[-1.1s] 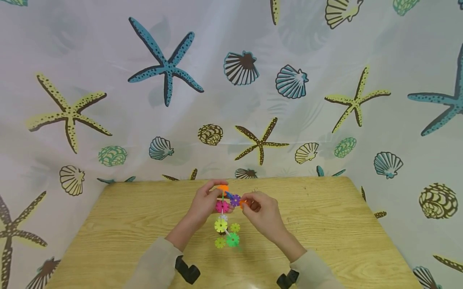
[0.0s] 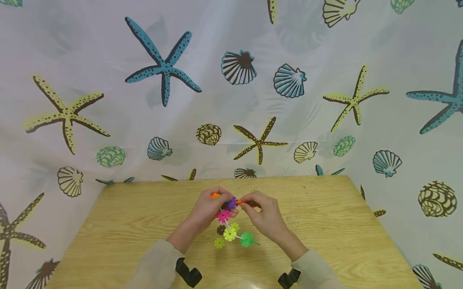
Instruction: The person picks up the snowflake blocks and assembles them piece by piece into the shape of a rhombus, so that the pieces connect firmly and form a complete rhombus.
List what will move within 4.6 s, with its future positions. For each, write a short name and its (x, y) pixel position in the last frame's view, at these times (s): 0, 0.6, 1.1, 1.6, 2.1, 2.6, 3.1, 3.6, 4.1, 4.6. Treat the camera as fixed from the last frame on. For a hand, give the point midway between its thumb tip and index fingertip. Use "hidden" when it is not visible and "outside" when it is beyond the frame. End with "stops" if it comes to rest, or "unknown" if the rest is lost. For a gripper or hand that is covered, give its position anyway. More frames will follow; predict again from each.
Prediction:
multicolored snowflake block chain: (225, 217) (227, 219) (222, 220) (218, 221) (217, 222) stops
orange snowflake block: (240, 202) (238, 201) (234, 203) (230, 204) stops
yellow snowflake block: (234, 227) (234, 227) (234, 227) (234, 227) (234, 227) (233, 228) (235, 228) (238, 225) (241, 214) (240, 206)
left hand: (221, 192) (222, 193) (218, 195) (215, 195) stops
right hand: (227, 198) (225, 197) (229, 197) (228, 208) (225, 216) (223, 217) (223, 219) (227, 216) (229, 206) (229, 198)

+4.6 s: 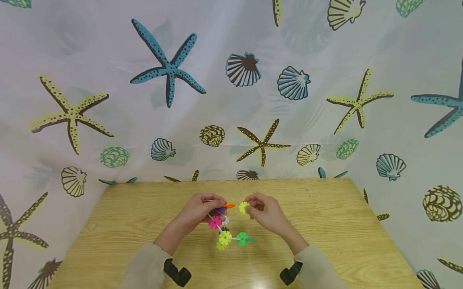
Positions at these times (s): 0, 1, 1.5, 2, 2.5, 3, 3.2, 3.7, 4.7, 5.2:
multicolored snowflake block chain: (216, 223) (218, 222) (220, 223) (222, 225) (224, 231) (224, 235) (224, 236) (215, 235) (206, 236) (205, 237)
orange snowflake block: (230, 206) (231, 205) (232, 208) (233, 207) (232, 211) (230, 215) (230, 215) (222, 214) (213, 216) (213, 216)
yellow snowflake block: (244, 208) (241, 205) (240, 206) (241, 204) (239, 207) (236, 210) (235, 211) (229, 210) (222, 211) (222, 212)
left hand: (215, 197) (217, 196) (217, 198) (218, 198) (221, 202) (223, 204) (222, 205) (216, 203) (208, 205) (208, 205)
right hand: (232, 200) (229, 196) (227, 197) (228, 195) (226, 197) (226, 200) (225, 201) (227, 198) (214, 222) (212, 223)

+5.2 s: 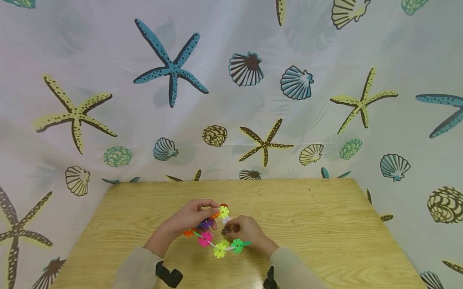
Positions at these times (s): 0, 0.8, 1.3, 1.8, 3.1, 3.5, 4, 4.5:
multicolored snowflake block chain: (208, 237) (208, 235) (210, 234) (211, 233) (213, 233) (214, 231) (215, 232) (220, 231)
orange snowflake block: (216, 216) (216, 214) (217, 213) (217, 212) (219, 211) (220, 210) stops
brown snowflake block: (226, 230) (232, 223) (238, 208) (237, 206) stops
right hand: (215, 223) (222, 214) (228, 202) (227, 200) stops

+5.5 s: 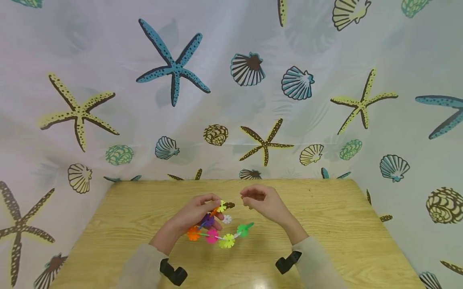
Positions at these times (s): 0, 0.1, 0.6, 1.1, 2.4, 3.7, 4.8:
white snowflake block: (227, 219) (227, 219) (227, 219) (227, 219) (233, 218) (239, 202) (237, 204)
right hand: (228, 193) (229, 192) (223, 206) (218, 212) (222, 209) (227, 194) (225, 196)

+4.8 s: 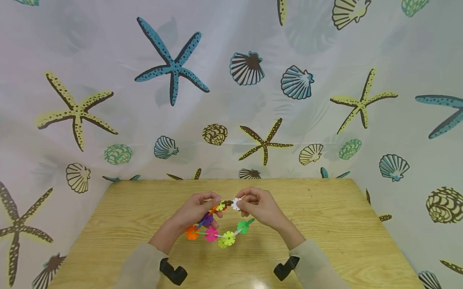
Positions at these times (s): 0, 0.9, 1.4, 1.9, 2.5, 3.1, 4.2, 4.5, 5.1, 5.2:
orange snowflake block: (213, 210) (215, 211) (217, 213) (214, 221) (209, 219) (205, 218) stops
yellow snowflake block: (221, 206) (222, 207) (224, 209) (220, 213) (220, 213) (212, 209) stops
brown snowflake block: (228, 203) (229, 204) (230, 203) (226, 208) (226, 207) (218, 203) stops
white snowflake block: (236, 204) (236, 204) (237, 202) (233, 206) (233, 206) (225, 200) stops
right hand: (224, 195) (224, 195) (225, 193) (221, 197) (222, 195) (227, 189) (214, 201) (213, 203) (215, 203) (217, 201)

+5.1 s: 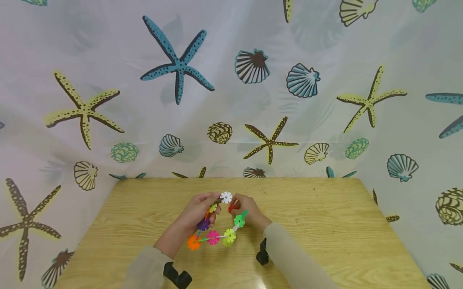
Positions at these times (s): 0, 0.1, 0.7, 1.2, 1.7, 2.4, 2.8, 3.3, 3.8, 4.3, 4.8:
multicolored snowflake block chain: (214, 235) (214, 235) (215, 235) (215, 235) (217, 235) (219, 238) (220, 238) (222, 238) (228, 241) (225, 234) (227, 225)
orange snowflake block: (208, 216) (207, 216) (209, 215) (209, 216) (210, 216) (212, 218) (211, 219) (213, 221) (219, 227) (214, 222) (213, 215)
yellow snowflake block: (213, 208) (213, 208) (214, 207) (214, 208) (216, 207) (217, 210) (217, 211) (217, 213) (220, 218) (215, 212) (210, 207)
brown snowflake block: (218, 201) (219, 200) (219, 201) (220, 200) (221, 201) (222, 204) (222, 204) (222, 205) (225, 209) (218, 204) (212, 198)
white snowflake block: (226, 197) (226, 197) (227, 198) (227, 197) (229, 198) (230, 200) (229, 200) (230, 201) (232, 204) (225, 197) (217, 191)
red snowflake block: (233, 208) (234, 207) (239, 195) (239, 194) (238, 194) (236, 196) (236, 195) (237, 196) (236, 196) (229, 188) (220, 182)
left hand: (212, 191) (212, 192) (213, 192) (213, 192) (214, 192) (216, 193) (216, 193) (217, 194) (220, 197) (215, 193) (207, 186)
right hand: (220, 201) (221, 200) (228, 190) (227, 188) (226, 188) (224, 190) (224, 192) (223, 193) (223, 192) (231, 186) (233, 199)

